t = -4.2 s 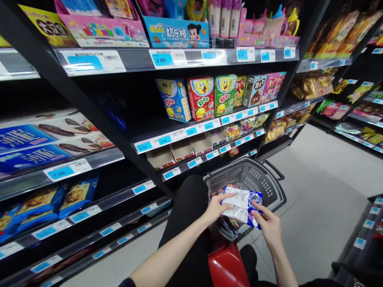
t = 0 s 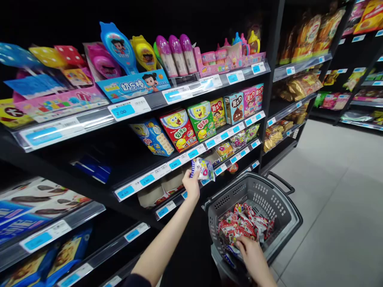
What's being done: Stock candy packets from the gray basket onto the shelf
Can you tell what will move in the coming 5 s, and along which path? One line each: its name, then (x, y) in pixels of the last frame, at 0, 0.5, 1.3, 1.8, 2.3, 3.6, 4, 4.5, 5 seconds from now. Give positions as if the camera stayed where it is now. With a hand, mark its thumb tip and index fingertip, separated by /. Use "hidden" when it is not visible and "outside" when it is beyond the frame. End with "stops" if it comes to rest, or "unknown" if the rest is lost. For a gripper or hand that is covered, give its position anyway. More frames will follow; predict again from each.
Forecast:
blue and white candy packet: (203, 170) (248, 243) (243, 249) outside (238, 236) (245, 253) (249, 242) (256, 252) (248, 246)
left hand: (202, 174)/(199, 179) (245, 271)/(247, 250) (229, 243)/(227, 218) outside/(249, 273) (235, 244)/(235, 231) (233, 244)/(234, 239) (232, 237)/(234, 245) (244, 260)/(240, 231) (238, 250)/(239, 230)
right hand: (239, 241)/(235, 241) (247, 244)/(244, 233) (256, 245)/(254, 237) (260, 248)/(254, 246) (247, 251)/(263, 226) (262, 252)/(263, 251) (264, 250)/(265, 254) (256, 245)/(253, 243) (257, 254)/(266, 225)

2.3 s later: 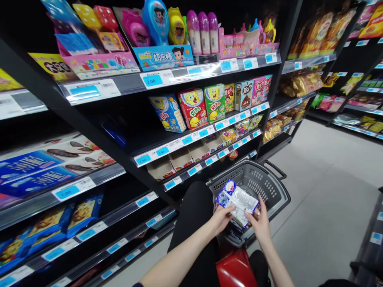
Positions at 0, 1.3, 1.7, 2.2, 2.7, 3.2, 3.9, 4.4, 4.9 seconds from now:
blue and white candy packet: (238, 203) (244, 213) (247, 206) (253, 213) (246, 209) (246, 209) (243, 212) (248, 202) (246, 210)
left hand: (236, 207)/(235, 199) (235, 206)/(235, 204) (233, 202)/(235, 208) (243, 218)/(239, 199) (238, 210)/(239, 199) (239, 210)/(238, 196) (235, 203)/(232, 201) (233, 203)/(236, 204) (233, 199)/(231, 210)
right hand: (246, 212)/(259, 196) (259, 212)/(259, 212) (260, 211)/(260, 215) (254, 208)/(250, 208) (254, 214)/(263, 194) (253, 214)/(253, 205) (254, 209)/(254, 211) (267, 210)/(263, 210) (260, 210)/(263, 221)

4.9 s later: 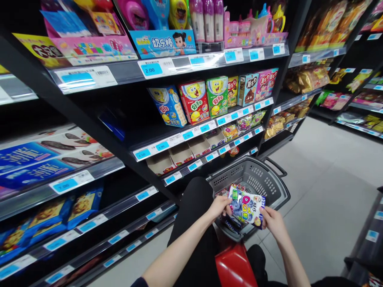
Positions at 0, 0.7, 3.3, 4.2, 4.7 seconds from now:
blue and white candy packet: (246, 206) (246, 207) (235, 212) hidden hidden
blue and white candy packet: hidden hidden (213, 135) (244, 214) (245, 213)
left hand: (233, 195)/(231, 206) (234, 200)/(233, 199) (205, 126)/(200, 124) (235, 212)/(238, 193) (236, 202)/(239, 198)
right hand: (259, 207)/(262, 217) (260, 208)/(262, 203) (245, 206)/(241, 206) (252, 208)/(249, 198) (252, 208)/(253, 206)

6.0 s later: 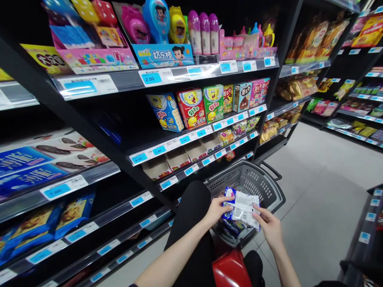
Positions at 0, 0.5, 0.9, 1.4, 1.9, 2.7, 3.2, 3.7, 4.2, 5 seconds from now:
blue and white candy packet: (241, 208) (241, 210) (243, 209) (244, 209) (242, 208) (244, 211) (244, 213) (244, 200) (243, 209) (243, 209)
left hand: (234, 208)/(234, 198) (233, 205)/(231, 207) (228, 205)/(234, 203) (232, 201)/(227, 211) (239, 215)/(242, 206) (235, 207)/(235, 204) (234, 206)/(231, 205) (228, 200)/(233, 200) (230, 198)/(225, 209) (230, 202)/(228, 202)
right hand: (254, 214)/(253, 208) (254, 209)/(255, 215) (261, 212)/(256, 208) (261, 209)/(266, 222) (246, 215)/(242, 209) (256, 212)/(254, 211) (253, 210)/(255, 216) (264, 210)/(261, 206) (259, 209)/(256, 212) (256, 210)/(259, 202)

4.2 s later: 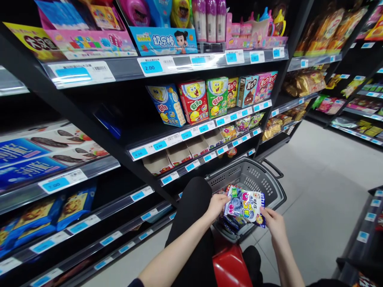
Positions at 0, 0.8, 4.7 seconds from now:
blue and white candy packet: (245, 206) (244, 207) (234, 209)
right hand: (260, 207)/(257, 211) (257, 208)/(260, 201) (240, 212)/(237, 213)

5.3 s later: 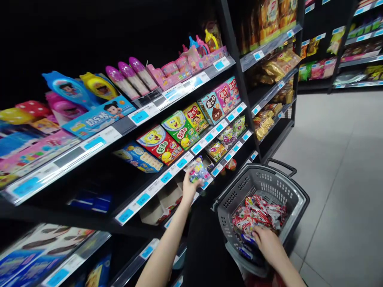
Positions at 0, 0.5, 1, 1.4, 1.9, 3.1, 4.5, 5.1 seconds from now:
blue and white candy packet: (199, 172) (245, 249) (246, 255) (247, 250) (252, 275) (247, 252) (249, 246) (246, 244)
left hand: (204, 179)/(195, 167) (232, 266)/(246, 257) (232, 248)/(237, 237) (229, 246)/(235, 241) (245, 262)/(250, 257) (236, 251)/(237, 248) (235, 243)/(236, 254) (230, 247)/(226, 222)
right hand: (253, 231)/(250, 233) (256, 242)/(251, 223) (253, 249)/(252, 229) (260, 238)/(260, 236) (257, 241)/(258, 230) (261, 252)/(261, 249) (263, 239)/(273, 255) (260, 246)/(263, 239)

